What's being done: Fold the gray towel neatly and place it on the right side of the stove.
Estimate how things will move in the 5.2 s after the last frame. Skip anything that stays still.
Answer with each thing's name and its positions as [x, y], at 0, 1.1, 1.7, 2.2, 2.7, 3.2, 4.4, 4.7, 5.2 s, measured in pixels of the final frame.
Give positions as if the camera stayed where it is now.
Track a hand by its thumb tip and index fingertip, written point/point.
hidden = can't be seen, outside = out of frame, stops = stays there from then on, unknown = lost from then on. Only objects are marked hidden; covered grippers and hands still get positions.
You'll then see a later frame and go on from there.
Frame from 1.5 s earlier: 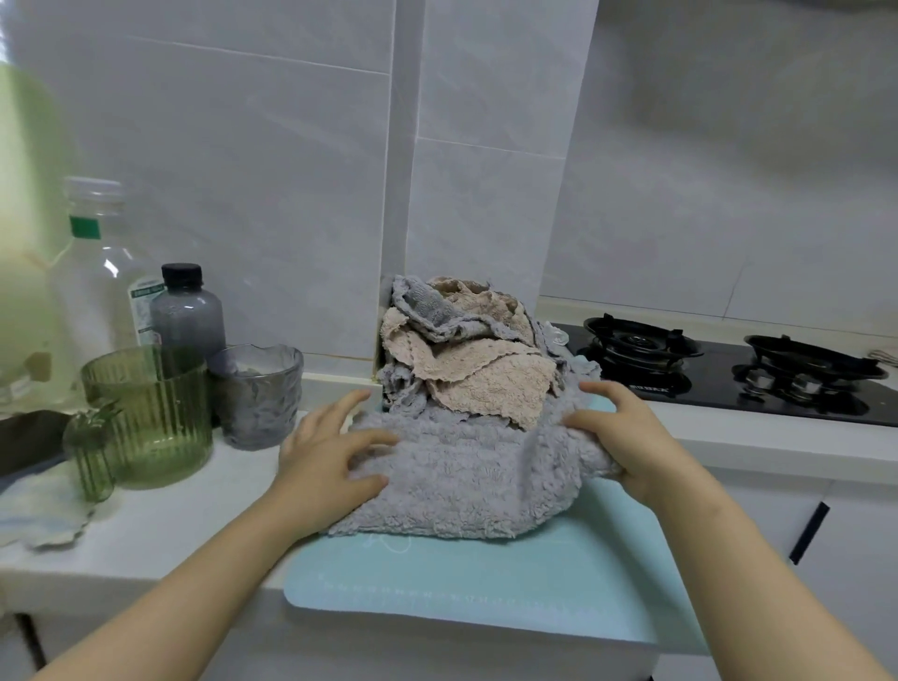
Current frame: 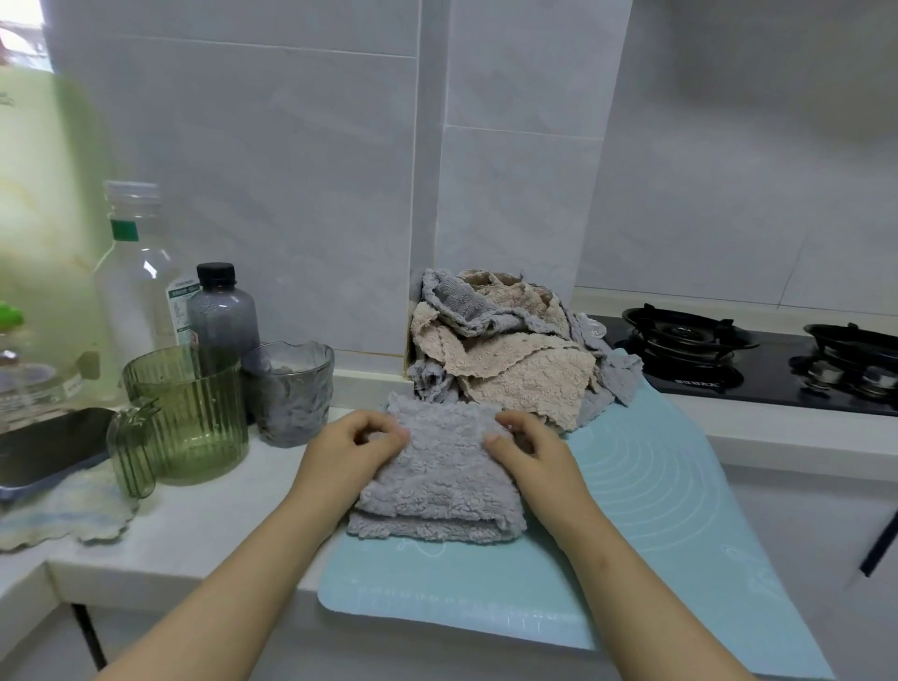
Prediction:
gray towel: [439, 470] [437, 470] [438, 468] [509, 412] [788, 369] outside outside outside outside
left hand: [405, 427]/[403, 435] [424, 450]/[398, 456] [417, 480]/[397, 450] [476, 371]/[449, 377] [764, 352]/[761, 334] outside outside outside outside/[897, 334]
right hand: [475, 431]/[480, 413] [463, 464]/[493, 396] [449, 462]/[464, 461] [529, 372]/[508, 385] [836, 362]/[816, 347] outside outside outside outside

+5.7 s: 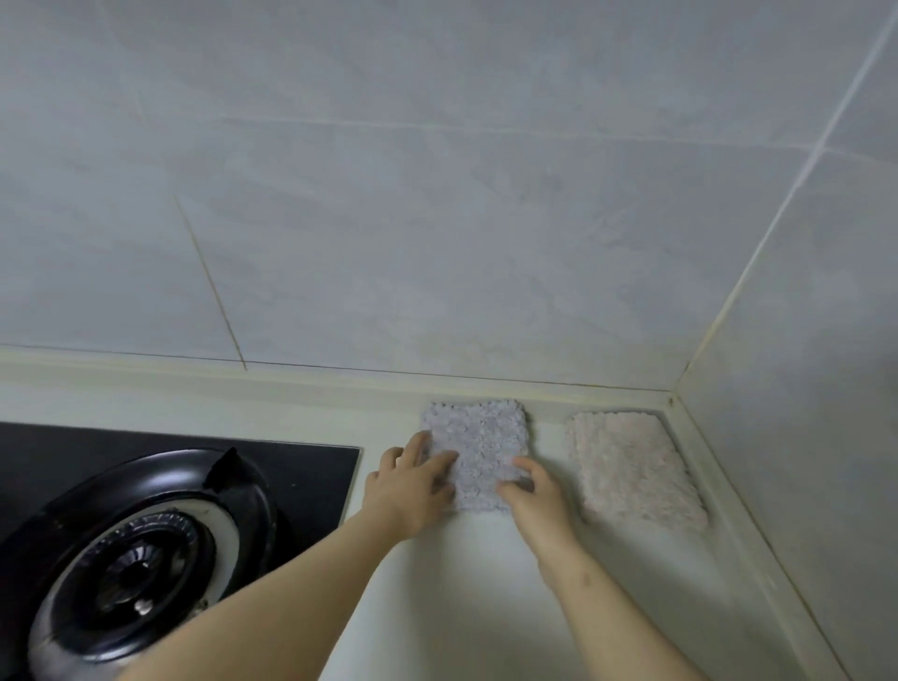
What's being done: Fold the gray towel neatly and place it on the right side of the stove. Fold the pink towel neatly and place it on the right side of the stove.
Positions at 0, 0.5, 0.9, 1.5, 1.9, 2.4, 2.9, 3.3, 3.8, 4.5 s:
left hand: [451, 480]/[454, 443] [237, 596]/[257, 594] outside unknown
right hand: [495, 485]/[504, 455] [326, 611]/[305, 618] outside unknown

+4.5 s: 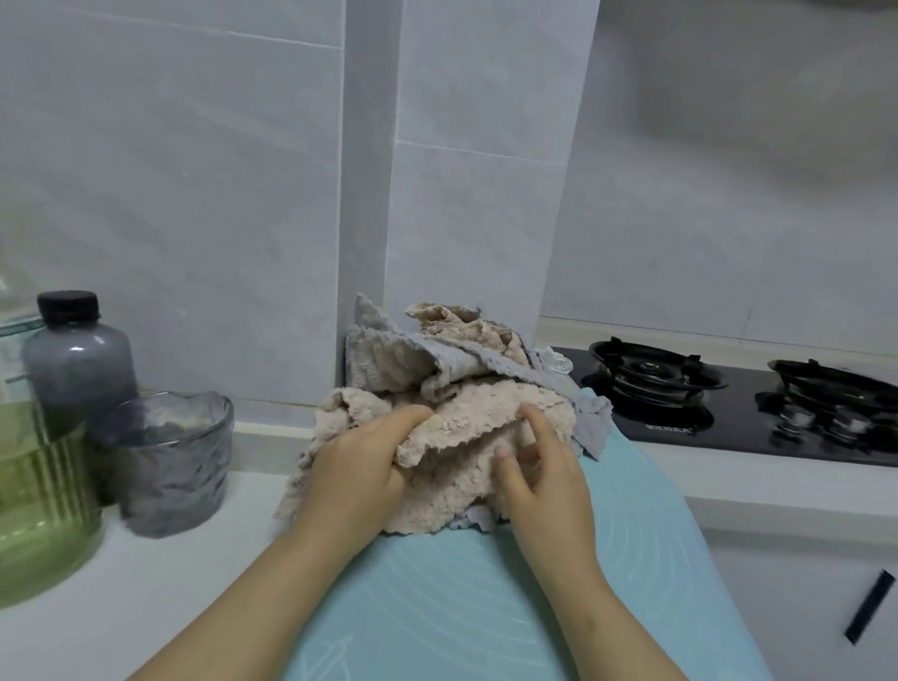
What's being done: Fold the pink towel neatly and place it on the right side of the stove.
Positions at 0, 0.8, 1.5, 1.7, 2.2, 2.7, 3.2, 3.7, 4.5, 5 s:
pink towel: [452, 452] [459, 453] [498, 453] [522, 487] [499, 476] [490, 482] [469, 465] [462, 458] [559, 582] [462, 564]
left hand: [381, 458]/[427, 408] [441, 441]/[458, 405] [469, 412]/[456, 357] [437, 396]/[427, 362] [439, 406]/[437, 400] [493, 481]/[493, 414] [421, 437]/[432, 414] [352, 418]/[382, 394] [374, 276]/[371, 261] [386, 389]/[383, 371]
right hand: [498, 445]/[513, 391] [505, 450]/[522, 393] [629, 434]/[639, 421] [652, 433]/[665, 442] [575, 426]/[591, 418] [488, 454]/[497, 456] [533, 450]/[550, 393] [584, 430]/[576, 413] [723, 283]/[736, 287] [584, 446]/[590, 411]

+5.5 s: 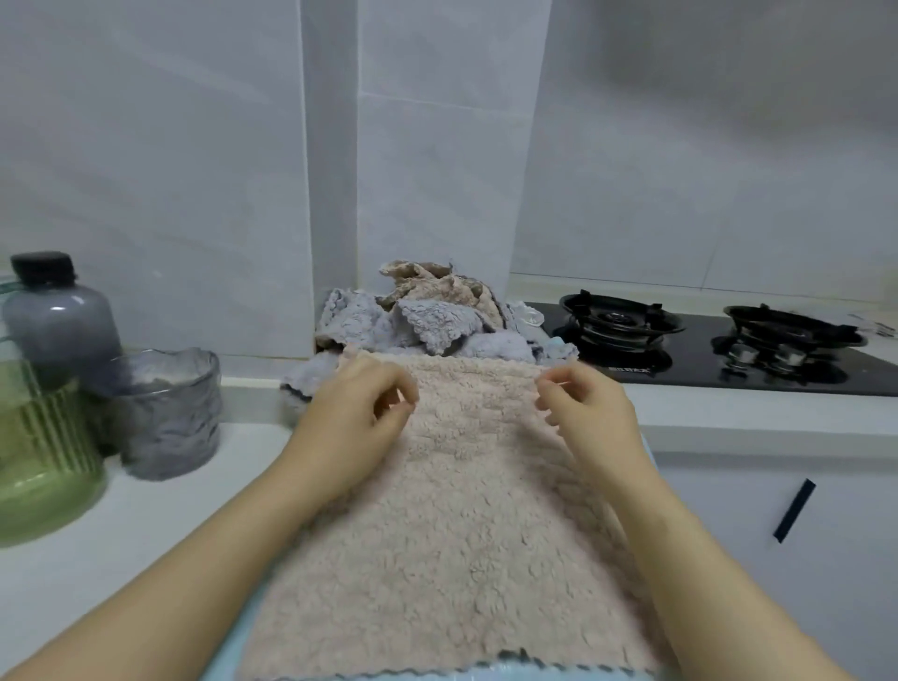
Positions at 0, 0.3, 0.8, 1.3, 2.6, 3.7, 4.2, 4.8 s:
pink towel: [460, 513] [460, 513] [458, 524] [460, 519] [458, 511] [448, 512] stops
left hand: [401, 403]/[416, 408] [405, 521]/[408, 517] outside/[392, 609] [310, 610]/[371, 568] [336, 433]/[329, 450] [331, 439]/[311, 456] [319, 439]/[300, 453] [320, 414]/[306, 421]
right hand: [540, 385]/[528, 388] [519, 524]/[509, 493] outside/[491, 581] [558, 629]/[522, 606] [576, 446]/[577, 435] [549, 451]/[546, 453] [550, 461]/[548, 461] [551, 451]/[552, 450]

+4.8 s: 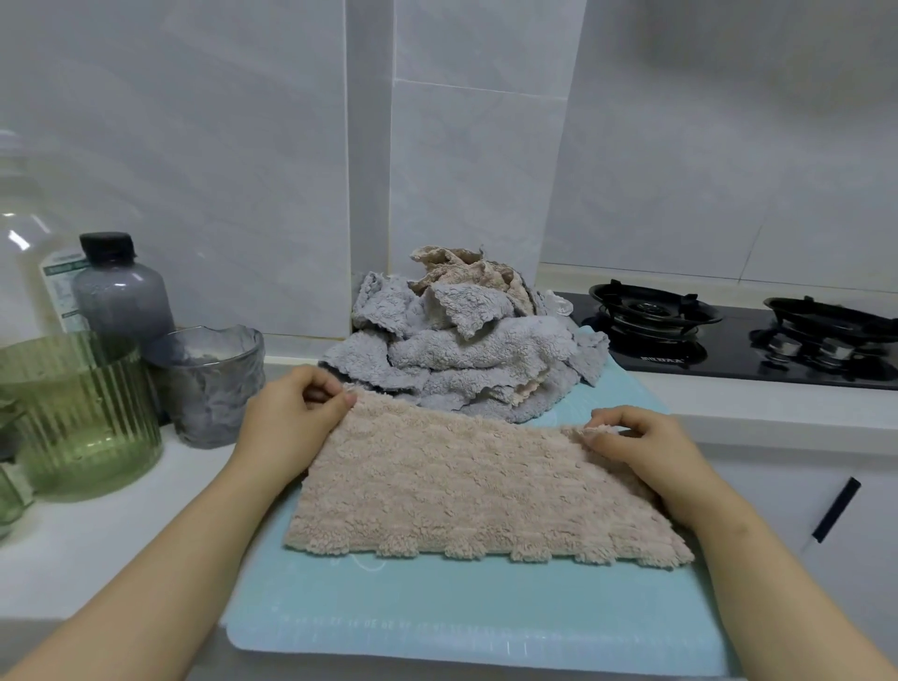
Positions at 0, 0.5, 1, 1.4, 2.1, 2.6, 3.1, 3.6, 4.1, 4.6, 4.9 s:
pink towel: [474, 486] [476, 487] [489, 481] [488, 468] [506, 476] [425, 460] [418, 462] [412, 461] [413, 456] [416, 456] [433, 453]
left hand: [357, 391]/[345, 396] [362, 403]/[347, 408] [352, 412]/[355, 400] [375, 402]/[361, 374] [410, 485]/[439, 441] [370, 402]/[380, 375] [388, 411]/[390, 415] [392, 434]/[382, 416] [376, 431]/[337, 421] [389, 438]/[349, 449] [373, 423]/[359, 371]
right hand: [583, 434]/[584, 433] [570, 442]/[576, 435] [590, 407]/[606, 408] [601, 399]/[615, 384] [599, 480]/[594, 431] [436, 339]/[437, 309] [481, 384]/[477, 397] [438, 421]/[468, 394] [441, 428]/[476, 423] [444, 446]/[453, 422] [473, 407]/[493, 379]

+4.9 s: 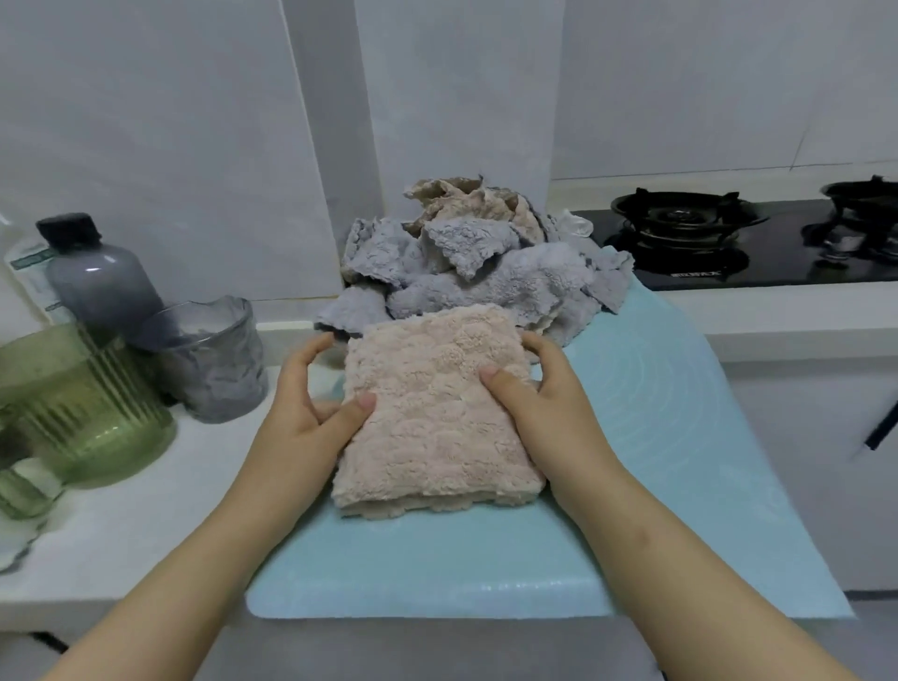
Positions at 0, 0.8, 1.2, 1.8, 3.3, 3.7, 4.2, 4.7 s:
pink towel: [436, 410] [488, 349] [788, 297] outside outside outside outside outside
left hand: [371, 385]/[347, 333] [449, 357]/[449, 308] [728, 297]/[717, 249] outside outside outside outside outside
right hand: [476, 357]/[495, 325] [524, 369]/[528, 325] [851, 309]/[853, 256] outside outside outside outside outside

